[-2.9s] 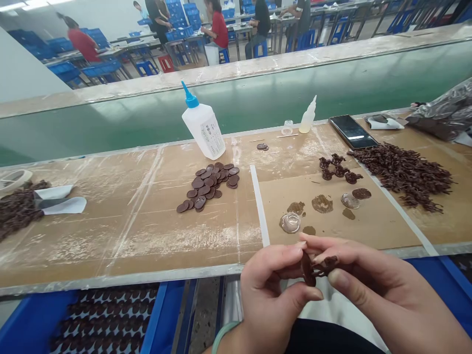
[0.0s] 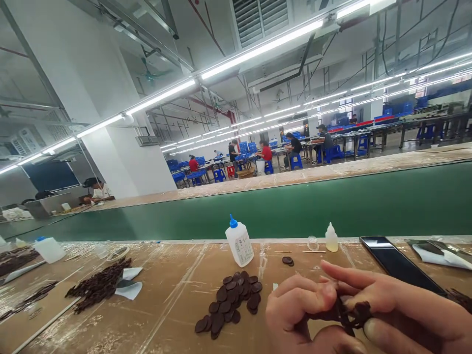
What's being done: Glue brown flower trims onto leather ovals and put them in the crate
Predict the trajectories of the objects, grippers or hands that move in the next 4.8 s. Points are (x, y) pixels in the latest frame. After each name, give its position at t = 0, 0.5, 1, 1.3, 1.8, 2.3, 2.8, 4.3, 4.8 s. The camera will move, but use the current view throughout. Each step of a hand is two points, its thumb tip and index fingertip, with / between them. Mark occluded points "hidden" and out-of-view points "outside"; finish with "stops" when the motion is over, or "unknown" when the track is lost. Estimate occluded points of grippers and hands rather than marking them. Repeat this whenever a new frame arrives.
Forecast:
brown leather oval: (344, 317) (330, 299) (328, 288) (328, 288) (329, 289) (330, 285) (329, 289) (328, 293) (328, 311)
brown flower trim: hidden hidden hidden (342, 294) (342, 290) (340, 284) (340, 293) (342, 295) (343, 297)
left hand: outside/(336, 303) outside/(332, 291) (358, 323)/(330, 285) (364, 329)/(330, 285) (360, 318)/(329, 285) (347, 312)/(324, 280) (361, 323)/(329, 287) (361, 322)/(329, 290) (368, 334)/(330, 312)

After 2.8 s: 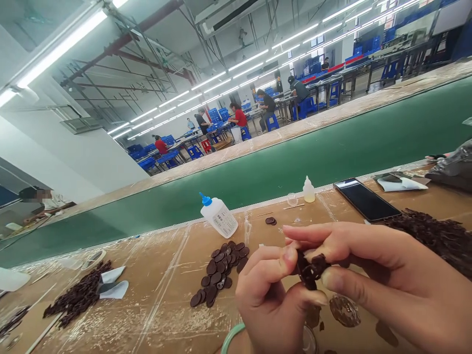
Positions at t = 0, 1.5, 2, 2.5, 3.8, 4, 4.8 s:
brown leather oval: (305, 270) (304, 275) (305, 289) (304, 278) (304, 277) stops
left hand: (343, 307)/(305, 268) (344, 306)/(305, 270) (352, 316)/(308, 288) (348, 316)/(309, 275) (348, 311)/(307, 273) (344, 305)/(306, 271) (343, 308)/(306, 272)

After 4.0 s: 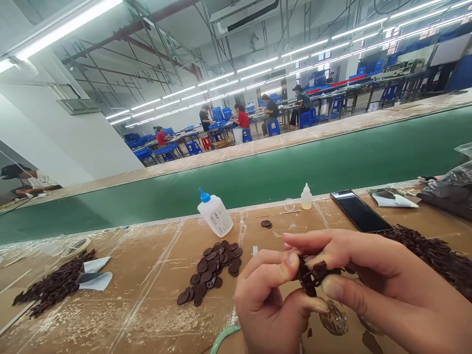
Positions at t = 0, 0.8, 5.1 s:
brown leather oval: (306, 277) (304, 275) (311, 255)
brown flower trim: (319, 272) (318, 271) (310, 252)
left hand: (346, 309)/(308, 274) (345, 312)/(308, 274) outside
right hand: (319, 283)/(321, 280) (321, 280)/(323, 281) (430, 346)/(395, 306)

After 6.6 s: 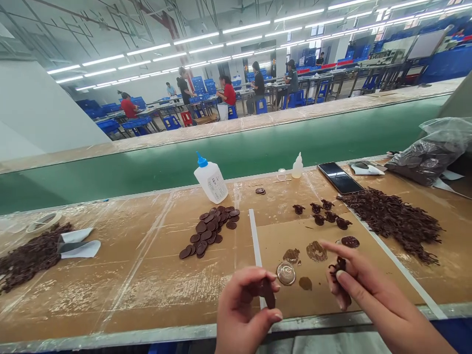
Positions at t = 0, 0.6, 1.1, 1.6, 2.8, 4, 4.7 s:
brown leather oval: (268, 294) (276, 296) hidden hidden (256, 299) (253, 306) (252, 306)
brown flower trim: (338, 267) (321, 267) (314, 281) (306, 300) (299, 261) (298, 264) (299, 265)
left hand: (283, 315)/(267, 278) (287, 330)/(278, 282) unknown
right hand: (342, 270)/(323, 248) (321, 271)/(313, 265) unknown

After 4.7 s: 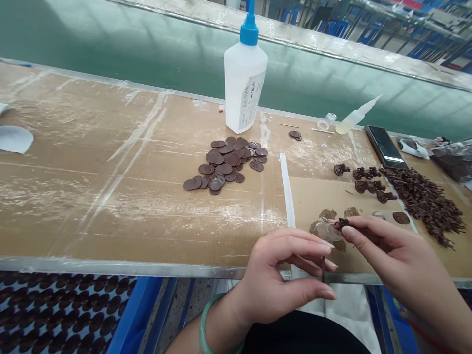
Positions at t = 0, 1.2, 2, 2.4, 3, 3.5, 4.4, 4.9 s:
brown flower trim: (341, 225) (343, 225) (345, 218) (341, 219) (339, 218) (347, 215) (341, 222) (341, 223)
left hand: (350, 310)/(338, 255) (347, 307)/(335, 254) (343, 303)/(333, 252) (341, 302)/(331, 253) (343, 303)/(332, 254) (344, 302)/(331, 253) (345, 302)/(329, 254) (346, 305)/(329, 255)

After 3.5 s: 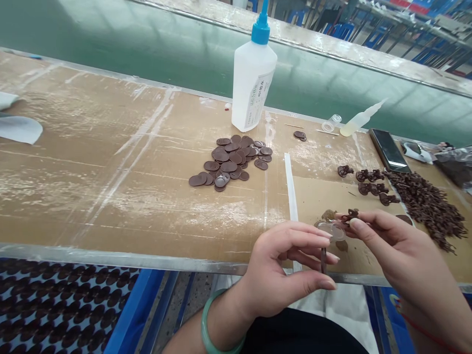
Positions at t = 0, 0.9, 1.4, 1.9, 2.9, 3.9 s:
brown leather oval: (324, 260) (323, 261) (322, 260) (325, 260) outside outside
brown flower trim: (350, 215) (344, 222) (344, 223) (371, 241) outside outside
left hand: (348, 298)/(337, 249) (349, 298)/(334, 251) (350, 301)/(334, 251) (345, 295)/(333, 248) outside outside

